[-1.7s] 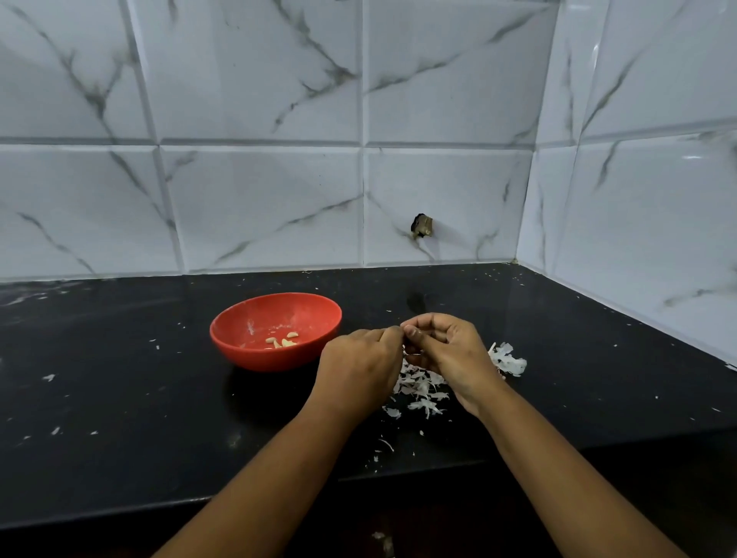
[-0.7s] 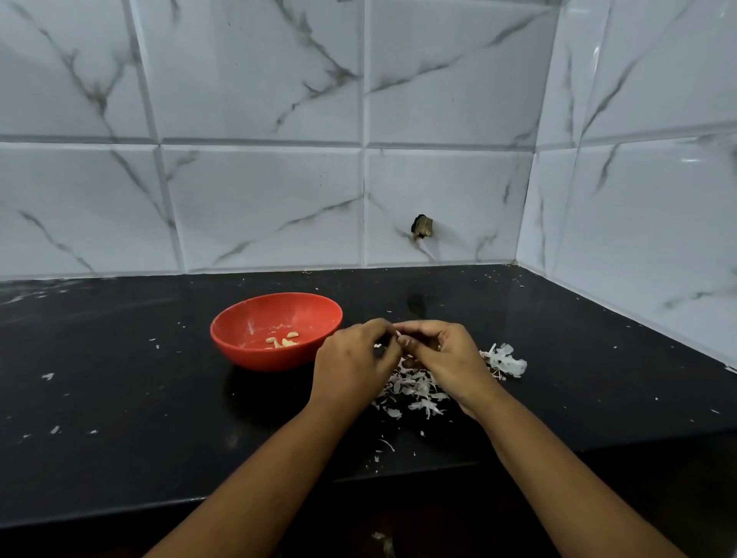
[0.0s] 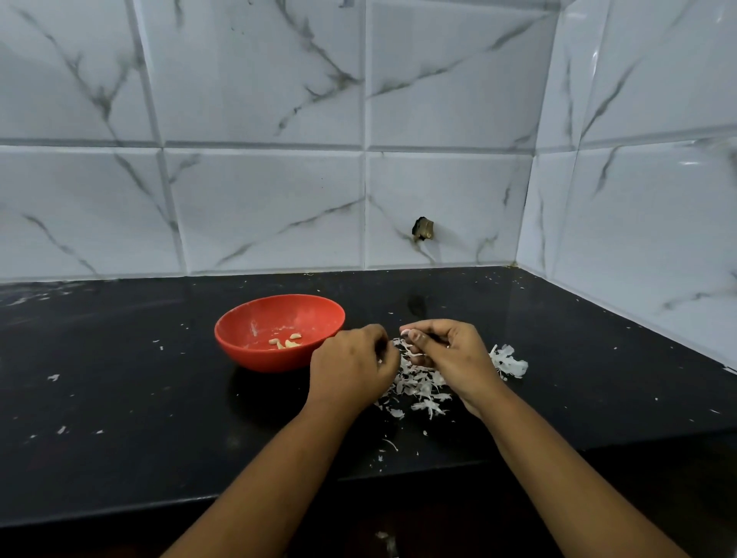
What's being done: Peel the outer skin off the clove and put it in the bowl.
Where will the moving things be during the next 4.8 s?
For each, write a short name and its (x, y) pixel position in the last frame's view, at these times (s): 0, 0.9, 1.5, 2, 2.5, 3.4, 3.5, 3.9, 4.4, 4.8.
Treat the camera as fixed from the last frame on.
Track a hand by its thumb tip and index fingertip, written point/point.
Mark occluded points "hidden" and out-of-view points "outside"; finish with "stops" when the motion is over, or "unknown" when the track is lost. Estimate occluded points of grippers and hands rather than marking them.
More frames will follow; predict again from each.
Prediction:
left hand: (392, 336)/(387, 339) (400, 338)/(402, 337) (397, 337)/(396, 337) (396, 341)/(400, 340) (391, 343)/(396, 342) (390, 338)/(395, 342) (391, 341)/(397, 344) (398, 333)/(406, 340) stops
right hand: (409, 333)/(399, 329) (405, 340)/(401, 342) (400, 341)/(396, 341) (402, 343)/(399, 348) (399, 344)/(395, 344) (397, 340)/(393, 341) (400, 340)/(395, 341) (403, 340)/(396, 338) (398, 340)/(395, 332) (405, 340)/(408, 333)

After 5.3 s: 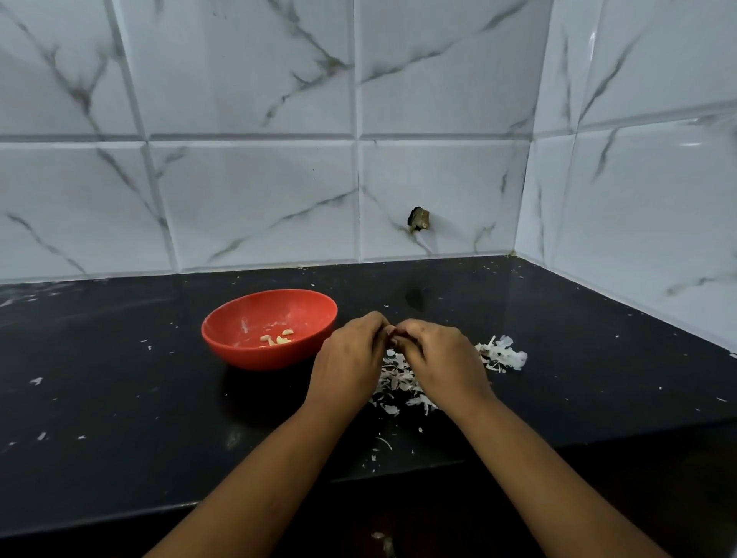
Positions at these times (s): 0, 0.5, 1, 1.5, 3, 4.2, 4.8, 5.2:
left hand: (385, 323)/(387, 335) (383, 322)/(381, 350) (382, 326)/(387, 357) (381, 320)/(388, 365) (387, 322)/(394, 333) stops
right hand: (391, 332)/(389, 335) (391, 338)/(392, 355) (389, 344)/(379, 353) (396, 342)/(393, 349) (397, 328)/(394, 347) (398, 331)/(392, 332) (397, 333)/(395, 340) (397, 334)/(394, 339)

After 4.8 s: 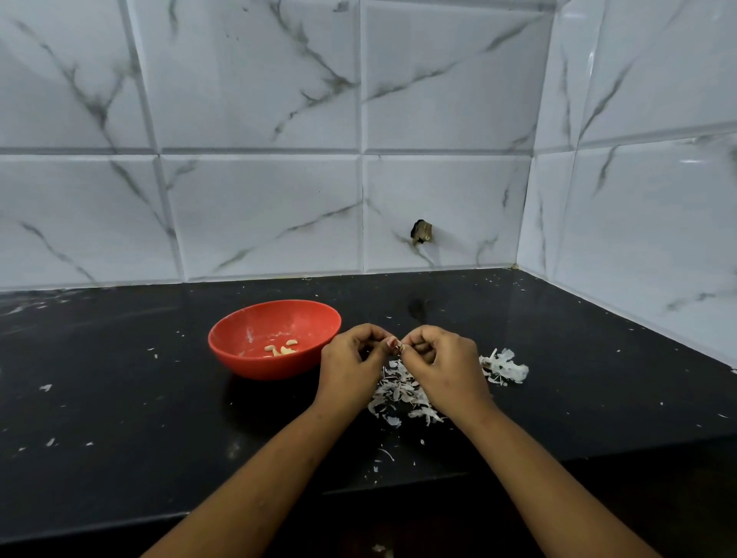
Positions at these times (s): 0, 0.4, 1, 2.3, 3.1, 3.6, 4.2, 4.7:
garlic clove: (397, 346) (396, 344) (395, 340) (395, 341) (406, 330) (409, 328) (395, 343) hidden
pile of garlic skins: (401, 392) (401, 392) (401, 392) (401, 392) (401, 392) (401, 392) (401, 392) (469, 366)
left hand: (392, 339)/(399, 343) (388, 338)/(397, 342) (386, 334)/(393, 336) (392, 341)/(402, 345) (383, 344)/(389, 348) (383, 347)/(397, 337) (387, 337)/(395, 334) (274, 324)/(280, 323)
right hand: (399, 345)/(398, 352) (400, 345)/(397, 351) (403, 344)/(400, 350) (401, 344)/(394, 338) (406, 331)/(399, 326) (411, 330)/(404, 320) (399, 337)/(407, 334) (392, 378)/(383, 378)

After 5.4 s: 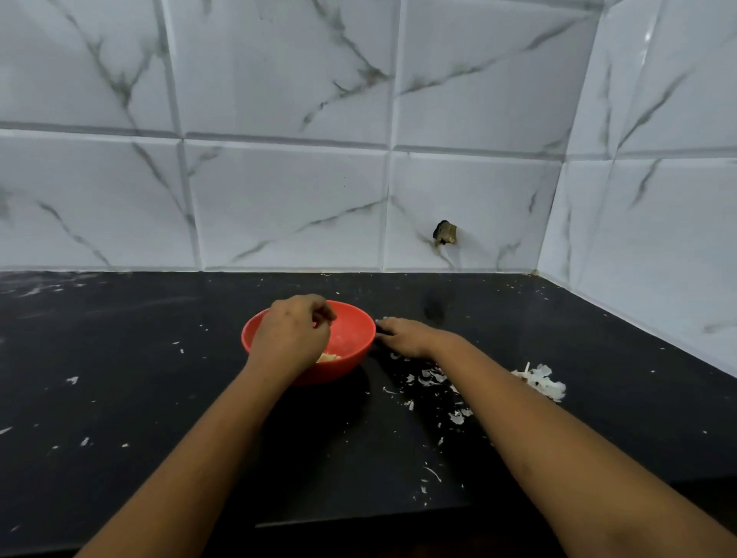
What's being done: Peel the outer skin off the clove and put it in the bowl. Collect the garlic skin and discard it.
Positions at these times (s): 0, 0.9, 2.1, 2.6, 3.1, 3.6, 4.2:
pile of garlic skins: (524, 384) (498, 383) (486, 405) (499, 424) (459, 411) (453, 410) (472, 422)
left hand: (318, 316)/(335, 312) (433, 389)/(444, 367) (417, 295)/(426, 292) (377, 289)/(399, 298) (342, 354)/(350, 336) (361, 352)/(373, 334) (450, 375)/(415, 353)
right hand: (370, 336)/(375, 329) (479, 425)/(459, 415) (441, 328)/(416, 342) (328, 450)/(325, 397) (454, 412)/(444, 350) (440, 378)/(437, 335) (482, 480)/(457, 366)

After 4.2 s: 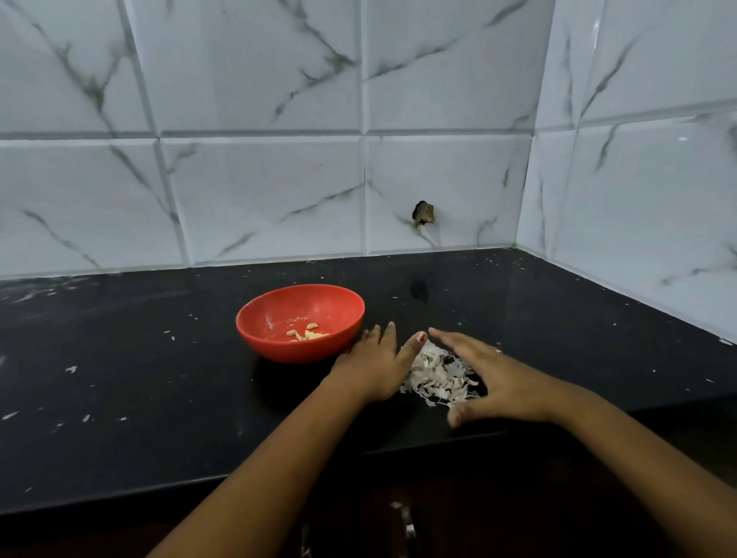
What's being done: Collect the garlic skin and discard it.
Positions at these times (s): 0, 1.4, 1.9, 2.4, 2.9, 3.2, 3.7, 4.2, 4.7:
pile of garlic skins: (439, 375) (580, 329) outside outside stops
small bunch of garlic skin scraps: hidden (427, 361) (427, 361) (427, 361) (427, 361) (427, 361) (427, 361) (417, 358) (439, 393)
left hand: (419, 337)/(391, 323) (525, 295)/(563, 294) outside outside outside outside (514, 469)/(566, 467) (475, 479)/(526, 480) (478, 475)/(529, 478)
right hand: (443, 419)/(424, 327) (558, 304)/(549, 312) outside outside outside outside (623, 391)/(615, 380) (403, 324)/(407, 321) (414, 325)/(415, 398)

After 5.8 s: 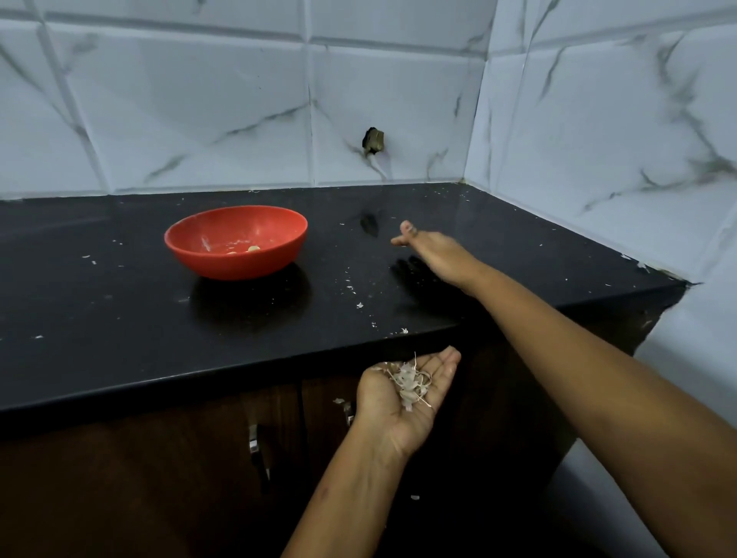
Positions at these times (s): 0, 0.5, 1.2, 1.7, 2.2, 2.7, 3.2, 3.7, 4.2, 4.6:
small bunch of garlic skin scraps: (409, 383) (407, 384) (403, 380) (528, 430) outside outside hidden hidden hidden hidden
left hand: (412, 366)/(453, 358) (409, 368)/(451, 359) (398, 360)/(440, 352) (529, 403)/(567, 405) (661, 536)/outside (625, 475)/(631, 496) outside (652, 505)/(617, 476) (323, 221)/(294, 186) (159, 202)/(164, 213)
right hand: (400, 226)/(389, 248) (342, 245)/(314, 302) (370, 271)/(356, 331) (547, 380)/(537, 381) outside outside (711, 527)/(688, 526) (641, 474)/(608, 486) (477, 211)/(443, 221) (277, 188)/(287, 211)

